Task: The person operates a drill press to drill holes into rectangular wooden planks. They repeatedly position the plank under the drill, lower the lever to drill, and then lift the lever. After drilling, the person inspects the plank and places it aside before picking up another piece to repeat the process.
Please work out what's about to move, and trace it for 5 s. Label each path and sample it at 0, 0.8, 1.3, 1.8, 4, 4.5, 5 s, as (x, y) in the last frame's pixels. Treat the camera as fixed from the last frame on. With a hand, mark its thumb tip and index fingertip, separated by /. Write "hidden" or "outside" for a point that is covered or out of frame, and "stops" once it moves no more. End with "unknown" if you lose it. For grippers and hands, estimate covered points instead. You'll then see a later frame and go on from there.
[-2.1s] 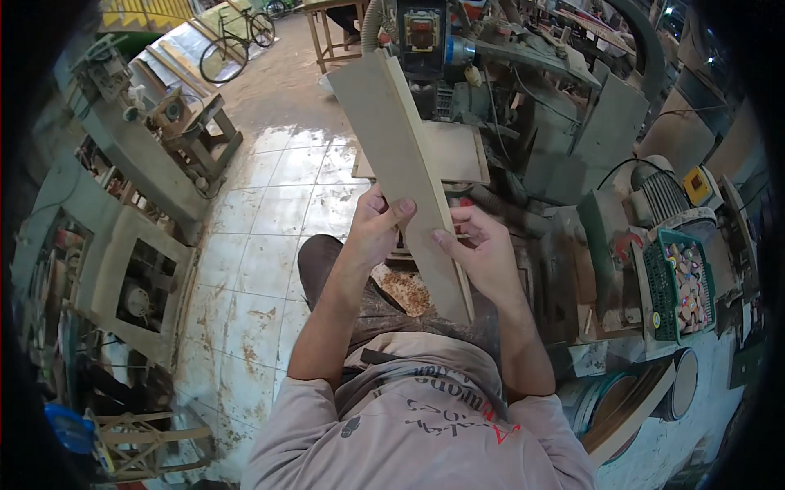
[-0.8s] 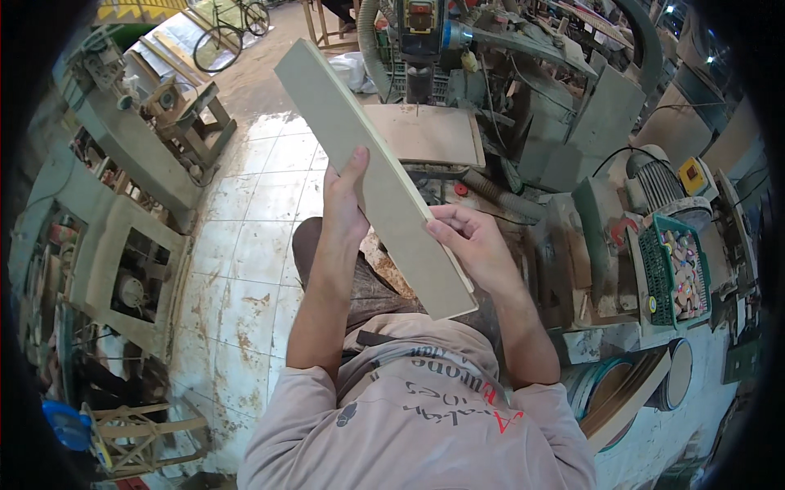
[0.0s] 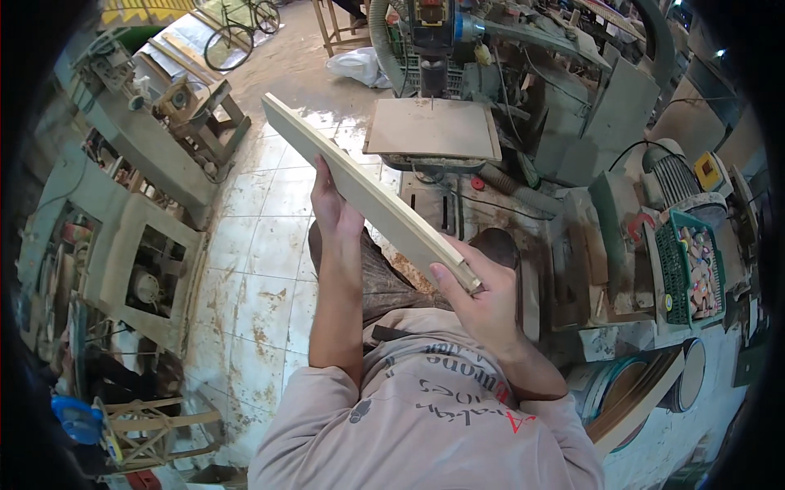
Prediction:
long wooden plank with edge strips: (372, 200) (323, 158) (344, 115) (427, 218) (415, 188) stops
left hand: (314, 161)/(327, 143) (330, 186)/(344, 162) (394, 191)/(388, 170) (404, 205)/(427, 184) (405, 204)/(404, 194) stops
right hand: (436, 268)/(443, 232) (421, 251)/(424, 223) (445, 218)/(443, 196) (456, 229)/(436, 229) unknown

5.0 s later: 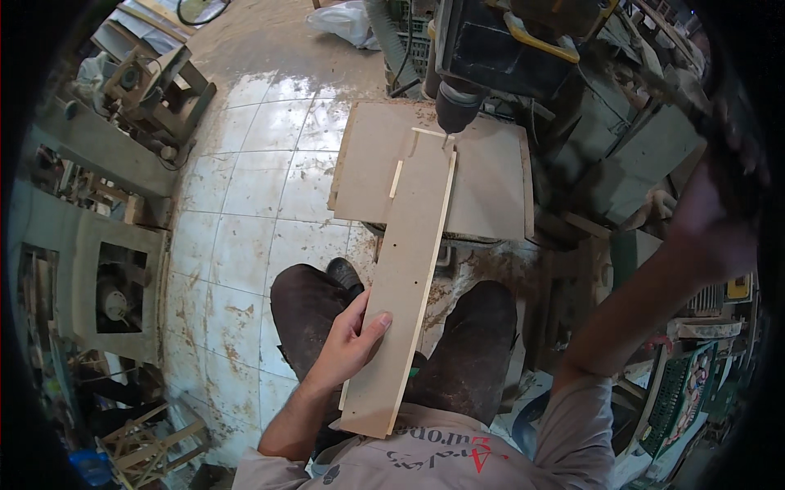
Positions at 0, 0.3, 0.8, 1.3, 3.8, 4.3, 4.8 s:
long wooden plank with edge strips: (404, 279) (401, 279) (404, 281) (420, 278) (430, 163) stops
drill press lever with black grip: hidden (697, 186) (660, 195) hidden hidden hidden (732, 123)
left hand: (388, 318)/(389, 289) (386, 319)/(387, 289) (388, 317)/(389, 290) (409, 308)/(407, 287) (421, 182)/(414, 146) stops

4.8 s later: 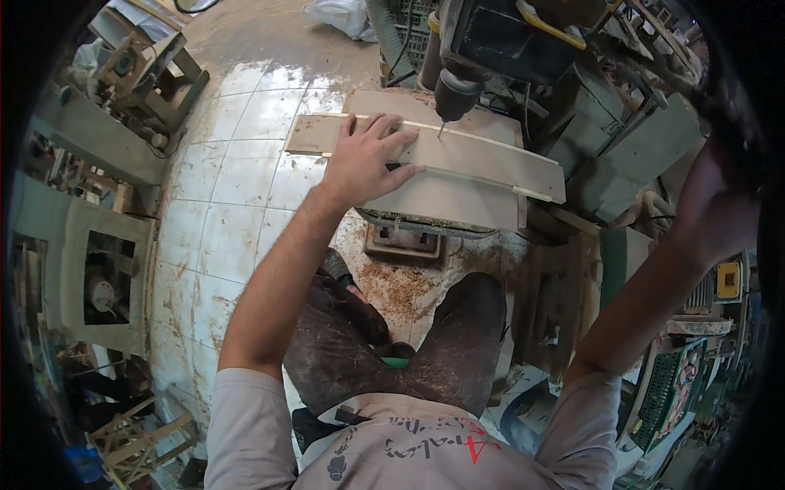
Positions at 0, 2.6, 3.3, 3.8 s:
long wooden plank with edge strips: (427, 149) (438, 129) stops
drill press lever with black grip: (726, 122) hidden hidden (721, 152)
left hand: (414, 169)/(410, 133) (438, 152)/(424, 122) stops

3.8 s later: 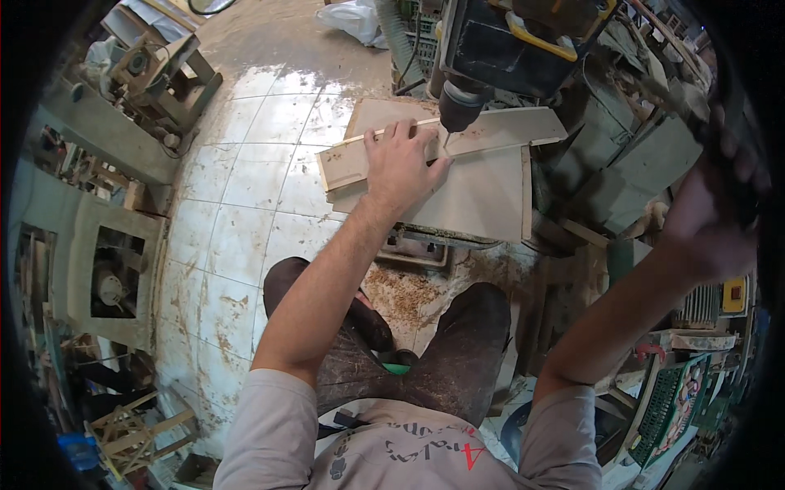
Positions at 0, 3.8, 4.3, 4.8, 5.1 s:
long wooden plank with edge strips: (442, 140) (334, 204) stops
drill press lever with black grip: (726, 165) hidden hidden hidden (674, 205)
left hand: (444, 162)/(431, 133) (377, 202)/(379, 171) unknown

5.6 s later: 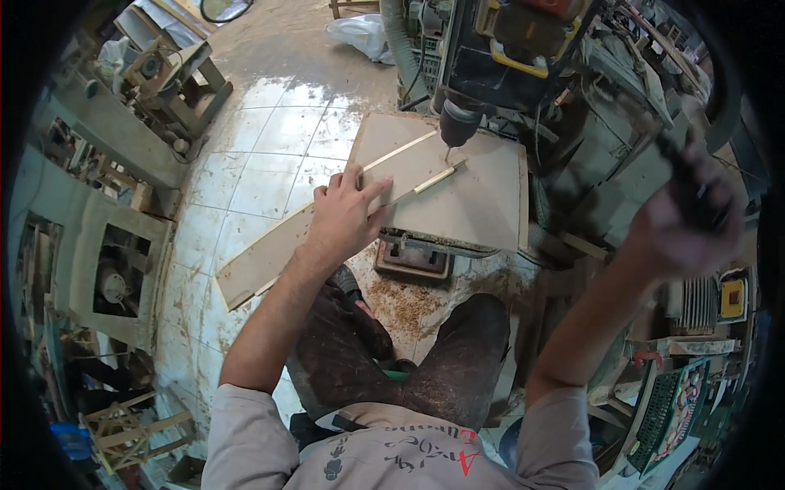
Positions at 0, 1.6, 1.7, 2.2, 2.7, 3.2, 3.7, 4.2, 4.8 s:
long wooden plank with edge strips: (340, 214) (418, 374) (410, 375) (405, 427) (396, 460) outside outside outside outside
left hand: (379, 214)/(384, 182) (416, 376)/(423, 309) (412, 380)/(419, 309) (475, 413)/(476, 256) (431, 451)/(465, 310) (432, 480)/(466, 377) outside/(469, 477) outside outside
right hand: (728, 206)/(710, 182) (564, 282)/(550, 200) (528, 316)/(532, 223) (480, 384)/(513, 279) (433, 425)/(455, 355) outside/(459, 457) outside outside outside

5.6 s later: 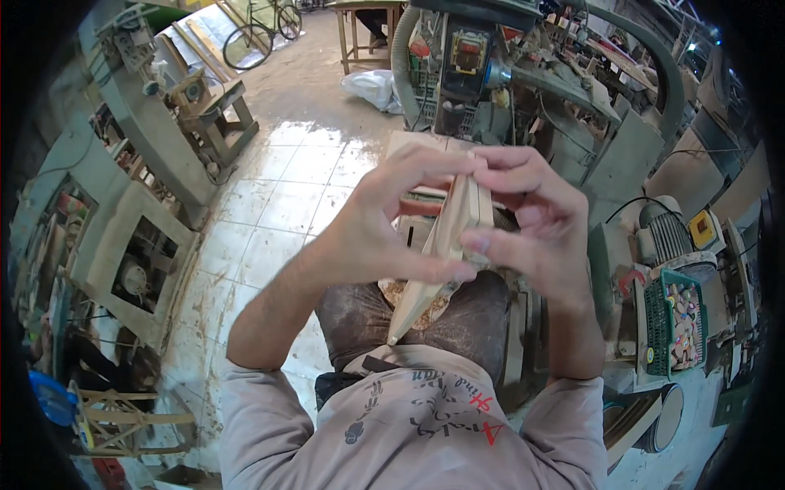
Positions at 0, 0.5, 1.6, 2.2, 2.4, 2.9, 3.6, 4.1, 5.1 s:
long wooden plank with edge strips: (439, 251) (448, 262) (439, 263) (320, 250) (356, 262) (448, 249) (402, 246) (391, 255) (275, 251)
left hand: (462, 273)/(472, 165) (460, 305)/(478, 193) (441, 272)/(472, 178) (189, 193)/(191, 177) (205, 239)/(215, 225) (321, 302)/(339, 302) (428, 264)/(413, 149) (409, 255)/(419, 147) (196, 157)/(224, 129)
right hand: (464, 245)/(482, 181) (468, 283)/(488, 217) (479, 287)/(486, 169) (438, 311)/(445, 274) (471, 279)/(472, 261) (512, 192)/(494, 161) (438, 197)/(443, 121) (410, 217)/(422, 137) (619, 356)/(640, 344)

